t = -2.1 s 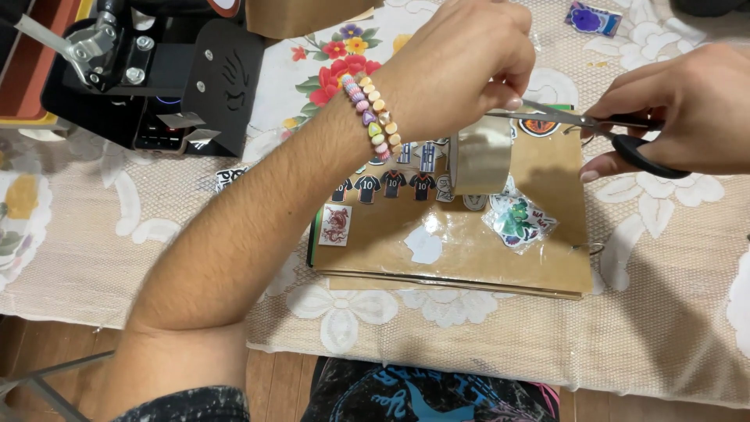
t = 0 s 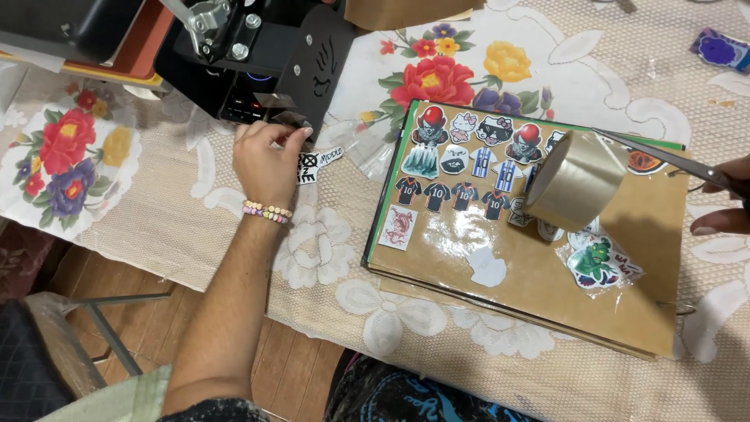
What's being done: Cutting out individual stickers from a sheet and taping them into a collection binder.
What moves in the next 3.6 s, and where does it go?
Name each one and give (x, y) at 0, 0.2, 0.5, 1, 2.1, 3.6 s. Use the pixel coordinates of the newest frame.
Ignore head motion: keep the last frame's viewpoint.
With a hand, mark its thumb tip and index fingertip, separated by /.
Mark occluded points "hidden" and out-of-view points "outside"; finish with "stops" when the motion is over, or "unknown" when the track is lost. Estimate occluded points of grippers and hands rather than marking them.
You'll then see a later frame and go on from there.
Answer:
black-handled scissors: hidden (701, 169) (711, 174) (721, 166) (631, 184) (735, 178)
roll of clear packing tape: (577, 181) (577, 181) (577, 181) (570, 186) (562, 187) (564, 185)
left hand: (308, 130)/(294, 135) (309, 136)/(276, 135) (424, 170)/(396, 149) (626, 147)/(633, 145) (663, 115)/(646, 117) (661, 130)/(649, 133)

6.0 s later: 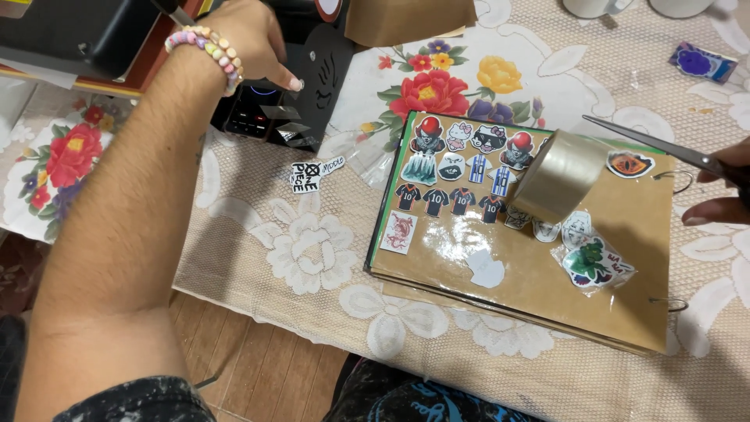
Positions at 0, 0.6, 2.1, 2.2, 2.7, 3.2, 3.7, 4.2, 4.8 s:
black-handled scissors: (700, 161) (712, 166) outside (718, 133) (702, 114) (693, 109) stops
left hand: (299, 91)/(280, 64) (548, 134)/(573, 40) (625, 133)/(616, 133) (628, 135)/(619, 132) (625, 136)/(619, 132) (620, 130)/(617, 130) (620, 129)/(615, 130) (620, 131)/(619, 125) (622, 136)/(619, 126)
right hand: (689, 222)/(704, 176) (696, 224)/(726, 157) (709, 144)/outside (648, 171)/(701, 164) (633, 149)/(658, 133) (636, 143)/(659, 139) (636, 144)/(663, 146) (635, 141)/(663, 145) (637, 143)/(660, 140)

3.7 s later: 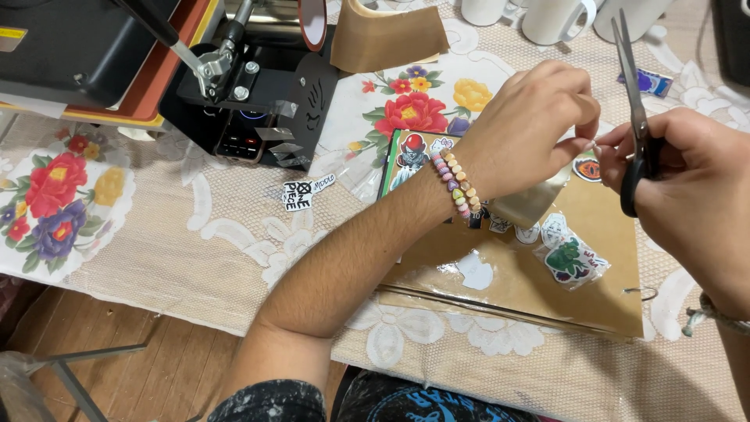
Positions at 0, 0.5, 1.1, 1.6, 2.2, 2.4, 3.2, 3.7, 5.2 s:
black-handled scissors: (639, 123) (638, 122) (638, 120) (680, 119) (647, 124) (645, 124) (713, 146) (673, 187) (656, 173)
left hand: (582, 142)/(578, 143) (583, 144)/(581, 139) (585, 148)/(581, 139) (588, 148)/(579, 145) (593, 146)/(588, 140) (593, 152)/(617, 87) (597, 141)/(591, 146) (598, 128)/(587, 135) (610, 116)/(599, 120)
right hand: (597, 154)/(620, 156) (596, 152)/(619, 155) (597, 153)/(617, 150) (612, 143)/(650, 137) (601, 159)/(627, 155) (601, 157)/(627, 155) (642, 194)/(678, 159) (652, 237)/(666, 201) (639, 218)/(656, 180)

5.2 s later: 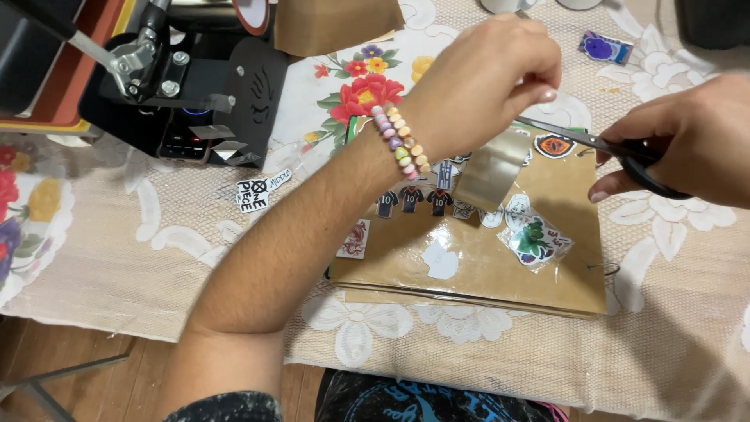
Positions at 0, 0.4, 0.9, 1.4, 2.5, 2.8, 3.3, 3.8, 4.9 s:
black-handled scissors: (604, 145) (598, 142) (592, 141) (598, 140) (600, 134) (635, 146) (593, 146) stops
small strip of clear tape: (537, 103) (296, 88) (224, 78) stops
small strip of clear tape: hidden hidden hidden hidden hidden hidden (519, 121) (522, 121) (225, 79)
left hand: (547, 91)/(536, 96) (296, 85)/outside (223, 81)/(237, 26) (225, 86)/(219, 16) (521, 121)/(523, 116) (532, 119)/(523, 117) (533, 122)/(524, 120) (534, 120)/(525, 120) (233, 74)/(217, 82)
right hand: (589, 194)/(605, 153) (596, 194)/(603, 155) (596, 195)/(602, 152) (601, 193)/(607, 152) (600, 147)/(627, 135) (614, 197)/(642, 155) (580, 192)/(594, 152) (583, 193)/(592, 154) (591, 197)/(593, 153)

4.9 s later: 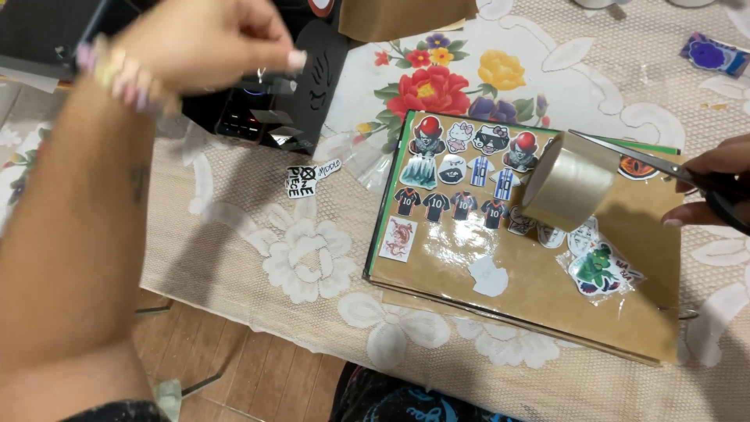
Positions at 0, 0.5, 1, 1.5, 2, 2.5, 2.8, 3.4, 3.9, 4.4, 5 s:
black-handled scissors: (680, 173) (683, 177) (676, 175) (671, 164) outside outside outside stops
roll of clear packing tape: (571, 181) (571, 181) (571, 181) (556, 190) (555, 184) (554, 182) (559, 185) (560, 188) stops
small strip of clear tape: (293, 63) (290, 50) (288, 37) stops
right hand: (670, 228)/(680, 179) (675, 230)/(685, 184) (664, 219)/(679, 183) (671, 190)/(698, 177) (744, 202)/outside outside (610, 225)/(645, 166) (614, 161)/(647, 151) (610, 152)/(639, 147) (615, 152)/(652, 145) (616, 152)/(641, 133)

